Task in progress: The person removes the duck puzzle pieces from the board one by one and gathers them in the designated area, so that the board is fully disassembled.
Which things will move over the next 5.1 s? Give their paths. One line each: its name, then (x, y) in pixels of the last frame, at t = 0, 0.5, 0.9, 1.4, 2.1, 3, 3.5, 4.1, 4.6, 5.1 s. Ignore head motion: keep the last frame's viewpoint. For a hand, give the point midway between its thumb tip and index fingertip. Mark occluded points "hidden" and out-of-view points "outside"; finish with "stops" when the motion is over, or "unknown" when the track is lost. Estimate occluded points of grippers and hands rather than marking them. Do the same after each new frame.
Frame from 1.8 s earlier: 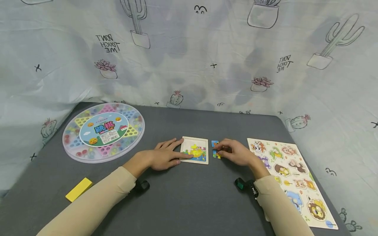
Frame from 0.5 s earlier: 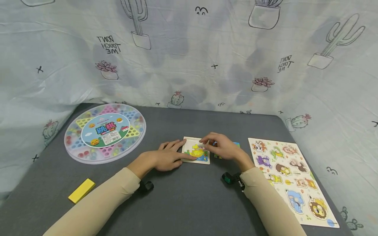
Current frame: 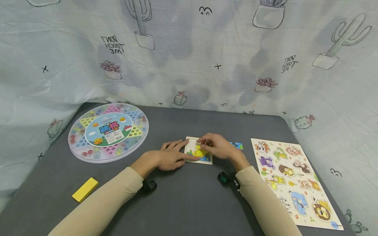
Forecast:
yellow cross-shaped puzzle piece: (199, 150) (199, 151) (199, 150) (199, 150) (199, 149) (205, 149) (215, 148) (226, 152) (231, 154) (232, 156)
right hand: (197, 146) (197, 146) (197, 147) (197, 147) (197, 148) (202, 145) (213, 144) (225, 149) (230, 151) (231, 153)

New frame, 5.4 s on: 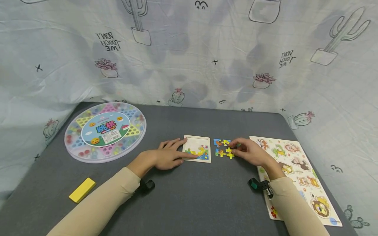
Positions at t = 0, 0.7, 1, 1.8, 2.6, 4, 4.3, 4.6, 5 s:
yellow and green puzzle edge piece: (204, 149) (204, 149) (204, 149) (204, 149) (205, 149) (207, 147) (214, 147) (220, 147) (227, 149)
right hand: (229, 150) (228, 148) (220, 146) (203, 145) (201, 145) (207, 143) (214, 145) (219, 145) (226, 147)

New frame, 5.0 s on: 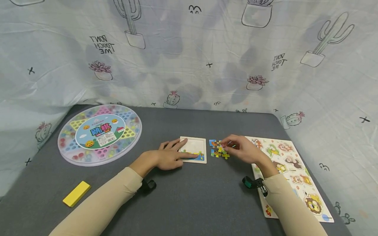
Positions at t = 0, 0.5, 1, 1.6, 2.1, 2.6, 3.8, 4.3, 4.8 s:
yellow and green puzzle edge piece: (222, 149) (230, 152) (235, 154) (235, 154) (235, 154) hidden (235, 155) stops
right hand: (221, 148) (229, 151) (233, 152) (233, 152) (232, 152) (218, 149) (183, 151) (182, 154) (181, 155)

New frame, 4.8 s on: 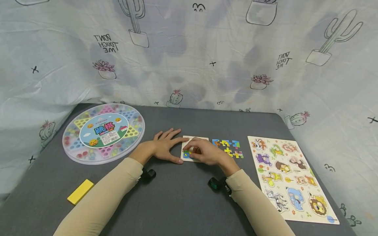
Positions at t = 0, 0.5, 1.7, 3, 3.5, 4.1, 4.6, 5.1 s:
blue puzzle corner piece with green patch: (187, 155) (188, 153) (194, 153) (220, 158) (219, 162) (217, 163) stops
right hand: (184, 155) (185, 154) (192, 152) (219, 157) (215, 162) (215, 161) (215, 159) (210, 155)

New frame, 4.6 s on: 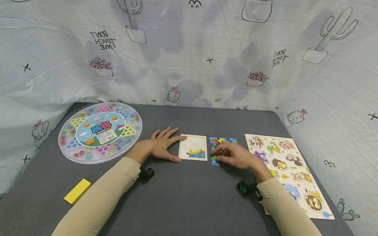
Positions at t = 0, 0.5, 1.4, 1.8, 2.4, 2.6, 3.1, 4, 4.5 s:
right hand: (213, 157) (208, 153) (193, 150) (190, 151) (188, 152) (188, 152) (190, 154) (193, 149) (196, 150)

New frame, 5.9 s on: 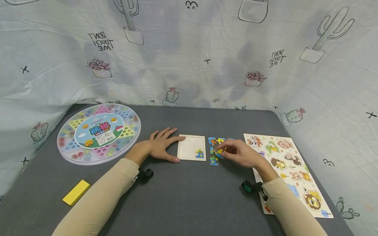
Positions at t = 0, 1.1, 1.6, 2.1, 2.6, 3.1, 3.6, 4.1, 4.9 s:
yellow and blue puzzle edge piece: (220, 151) (225, 161) (225, 162) stops
right hand: (217, 154) (222, 161) (223, 161) (219, 156) (208, 154) (200, 153) (199, 153) stops

